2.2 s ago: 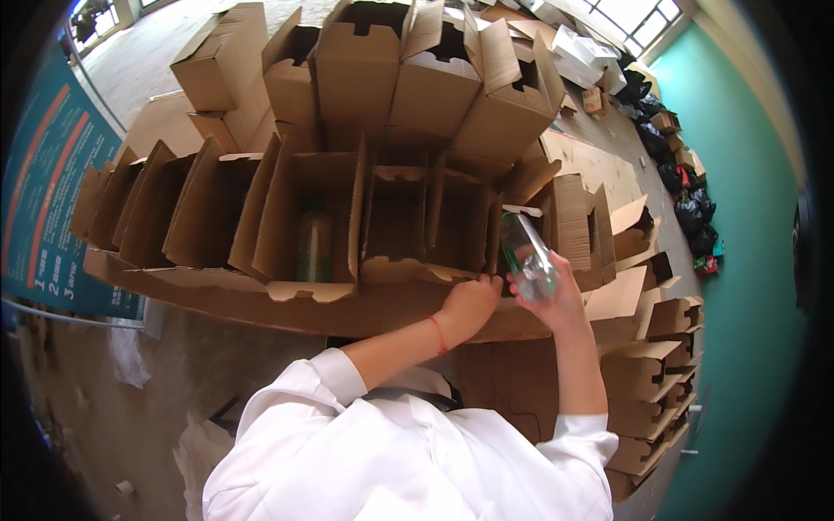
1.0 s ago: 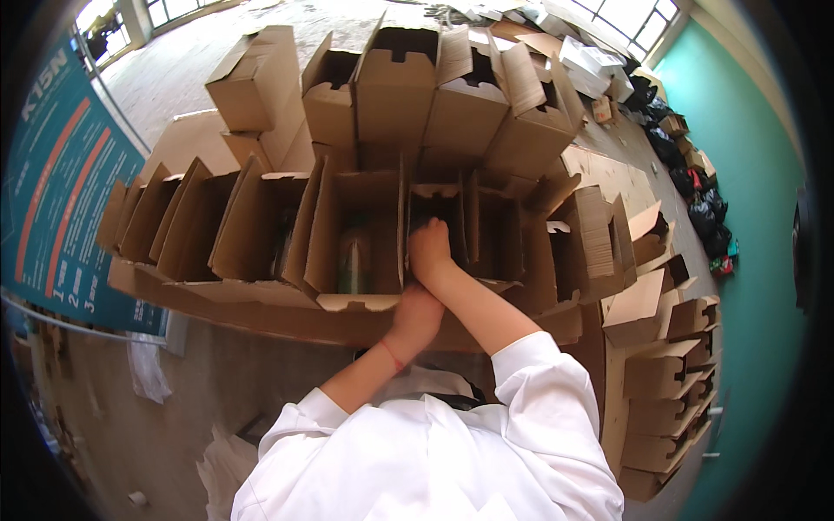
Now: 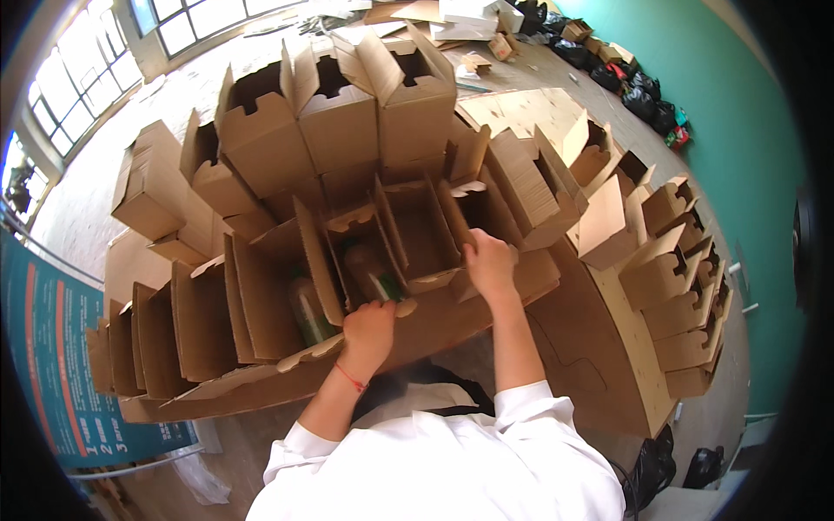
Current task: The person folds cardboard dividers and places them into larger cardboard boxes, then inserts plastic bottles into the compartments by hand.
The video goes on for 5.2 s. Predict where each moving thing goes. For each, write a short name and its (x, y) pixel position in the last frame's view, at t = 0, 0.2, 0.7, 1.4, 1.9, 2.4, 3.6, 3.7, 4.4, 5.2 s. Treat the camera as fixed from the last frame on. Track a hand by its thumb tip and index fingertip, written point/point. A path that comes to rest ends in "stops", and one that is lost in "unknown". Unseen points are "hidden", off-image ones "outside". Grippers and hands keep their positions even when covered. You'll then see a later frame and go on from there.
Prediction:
clear plastic bottle with green label: hidden hidden hidden (518, 207) (518, 207) hidden (448, 220) (432, 226) (416, 246) (416, 246)
left hand: (386, 317)/(389, 313) (388, 317)/(388, 307) (524, 255)/(533, 229) (525, 219)/(520, 219) (527, 237)/(529, 234) (548, 248)/(532, 248) (442, 281)/(437, 274) (444, 283)/(439, 280) (428, 281)/(428, 273) (457, 292)/(450, 279)
right hand: (464, 245)/(470, 241) (464, 233)/(470, 220) (548, 201)/(543, 188) (568, 218)/(568, 220) (529, 234)/(529, 230) (513, 231)/(523, 230) (472, 228)/(464, 193) (448, 237)/(443, 205) (445, 237)/(445, 217) (578, 206)/(593, 196)

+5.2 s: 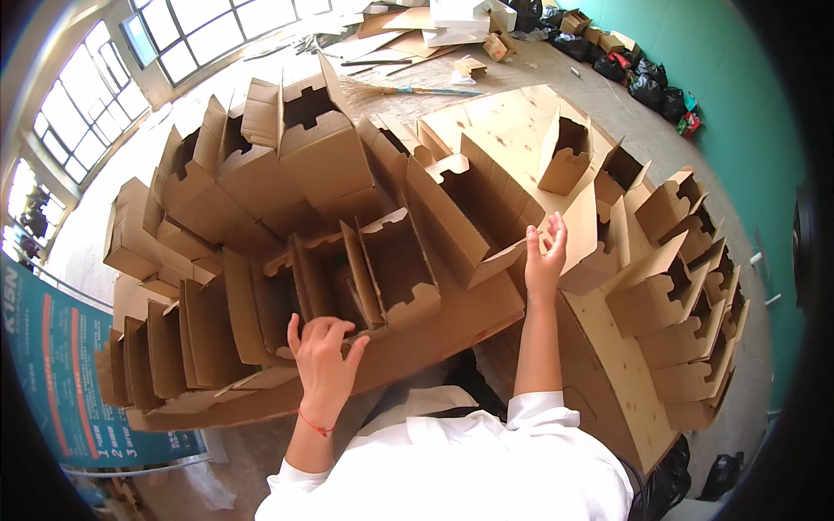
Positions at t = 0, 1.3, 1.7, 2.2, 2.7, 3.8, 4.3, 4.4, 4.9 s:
clear plastic bottle with green label: hidden hidden hidden hidden hidden (604, 200) (608, 194) (603, 198) (576, 168)
wide open cardboard box: (476, 211) (481, 208) (502, 153) (499, 145) (499, 145) (499, 145) (487, 139) (481, 142) (489, 230)
narrow open cardboard box: (588, 247) (588, 247) (588, 247) (588, 247) (592, 223) (564, 185) (568, 207) stops
left hand: (365, 339)/(356, 325) (463, 252)/(456, 247) (479, 285)/(469, 266) (467, 302)/(459, 284) (552, 273)/(537, 246) (554, 193)/(541, 187) (483, 167)/(483, 170) (481, 160)/(481, 162) (516, 293)/(509, 279)
right hand: (531, 228)/(555, 213) (526, 220)/(532, 243) (529, 158)/(521, 172) (575, 220)/(588, 197) (584, 261)/(577, 258) (621, 192)/(595, 202) (633, 200)/(596, 201) (629, 203)/(593, 204) (608, 202)/(573, 175)

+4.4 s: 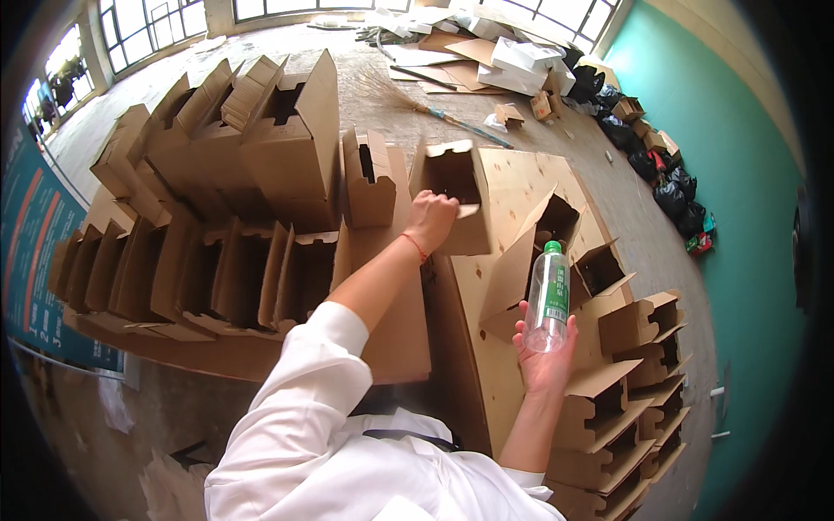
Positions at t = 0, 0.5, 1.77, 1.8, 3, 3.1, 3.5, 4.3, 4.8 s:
clear plastic bottle with green label: (547, 298) (512, 260) (380, 292) (380, 292) hidden hidden hidden hidden hidden
wide open cardboard box: (452, 193) (416, 284) (404, 282) (404, 282) (483, 202) stops
open cardboard box with long flaps: (594, 405) (594, 405) (594, 405) (594, 405) (594, 405) (594, 405) (591, 404) (535, 409) (539, 405)
left hand: (446, 210)/(446, 213) (421, 355)/(419, 339) (400, 354)/(409, 340) (399, 355)/(410, 340) (363, 347)/(376, 332) (369, 346)/(383, 333) (394, 352)/(411, 342) (493, 413)/(508, 378) (518, 410)/(528, 390)
right hand: (577, 313)/(540, 298) (539, 309)/(519, 263) (448, 322)/(459, 320) (451, 321)/(460, 330) (559, 330)/(578, 322) (583, 368)/(606, 366) (569, 417)/(576, 422) (549, 390)/(543, 391) (538, 373)/(538, 365)

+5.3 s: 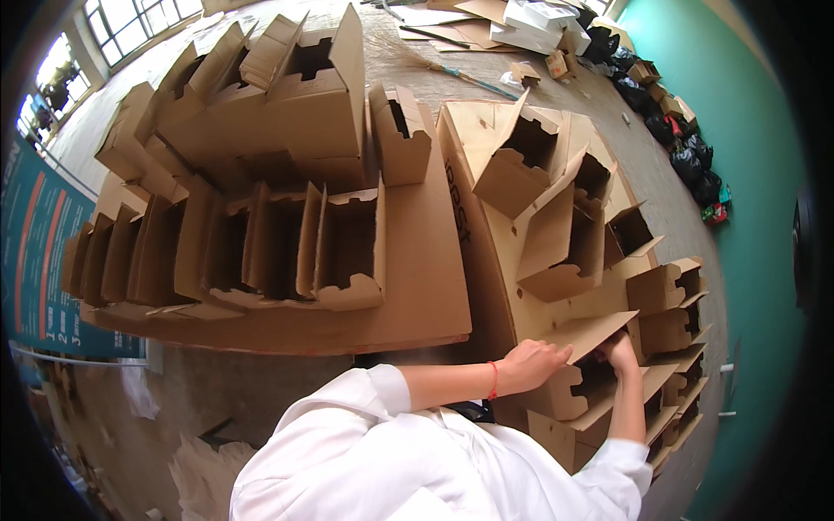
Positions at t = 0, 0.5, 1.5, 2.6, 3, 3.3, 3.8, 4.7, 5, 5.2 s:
clear plastic bottle with green label: (605, 343) (633, 310) (348, 254) (360, 251) (360, 251) (360, 251) (351, 252) (336, 253) (331, 232) (378, 231)
narrow open cardboard box: (564, 241) (564, 241) (564, 241) (564, 241) (566, 247) (506, 242) (442, 241) stops
left hand: (557, 367)/(567, 346) (397, 296)/(388, 261) (361, 296)/(358, 290) (358, 309)/(354, 295) (355, 305)/(353, 292) (355, 304)/(353, 291) (367, 257)/(366, 247) (364, 241)/(349, 213) (339, 205)/(358, 200) (384, 197)/(406, 189)
right hand: (593, 342)/(595, 336) (689, 294)/(700, 258) (352, 285)/(341, 273) (417, 228)/(427, 199) (555, 257)/(569, 263) (503, 279)/(510, 284) (434, 264)/(447, 240) (378, 299)/(376, 299) stops

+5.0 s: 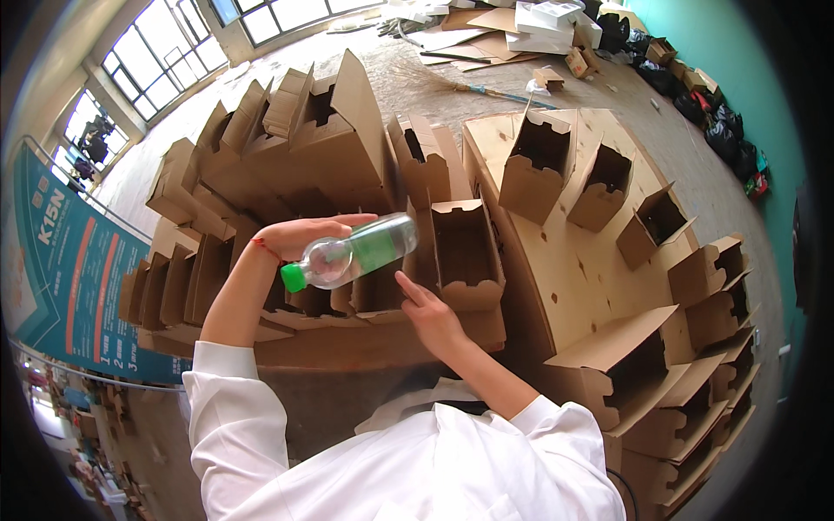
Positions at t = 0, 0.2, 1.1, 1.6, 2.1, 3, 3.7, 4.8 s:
clear plastic bottle with green label: (352, 253) (387, 247) (464, 277) (469, 275) (465, 255) hidden (458, 261) (458, 261)
left hand: (353, 228)/(376, 223) (385, 217)/(414, 208) (486, 260)/(459, 214) (494, 275)/(462, 229) (483, 239)/(464, 255) (475, 280)/(469, 260) (363, 291)/(353, 285) (374, 271)/(361, 236)
right hand: (413, 309)/(413, 310) (409, 315)/(408, 307) (494, 274)/(496, 242) (497, 274)/(500, 248) (471, 293)/(479, 267) (484, 301)/(489, 294) (366, 335)/(343, 316) (372, 319)/(365, 302)

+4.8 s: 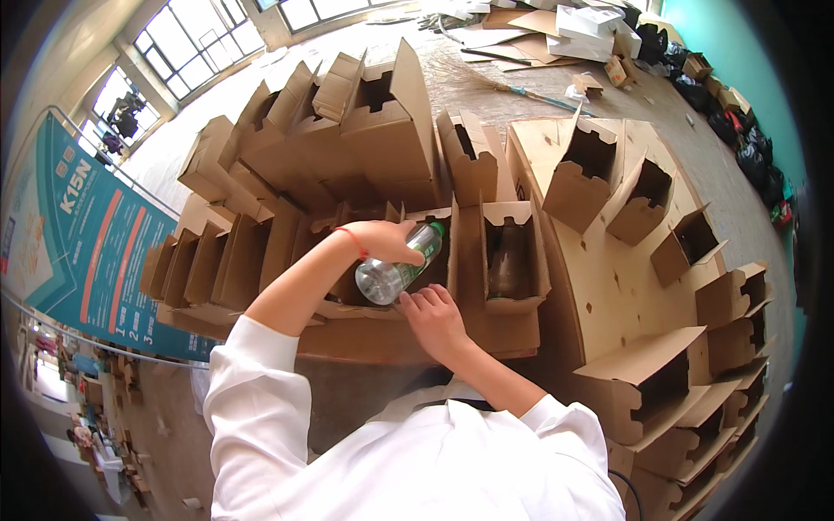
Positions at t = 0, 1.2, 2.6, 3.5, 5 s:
clear plastic bottle with green label: (400, 263) (435, 272) (447, 267) stops
open cardboard box with white-edged tab: (427, 254) (433, 258) (446, 260) stops
left hand: (421, 265)/(407, 229) (450, 270)/(431, 248) (439, 304)/(417, 275) (343, 273)/(339, 270) (286, 251)/(292, 227)
right hand: (412, 313)/(406, 296) (430, 324)/(425, 316) (457, 316)/(449, 302) (378, 319)/(354, 297) (348, 309)/(342, 288)

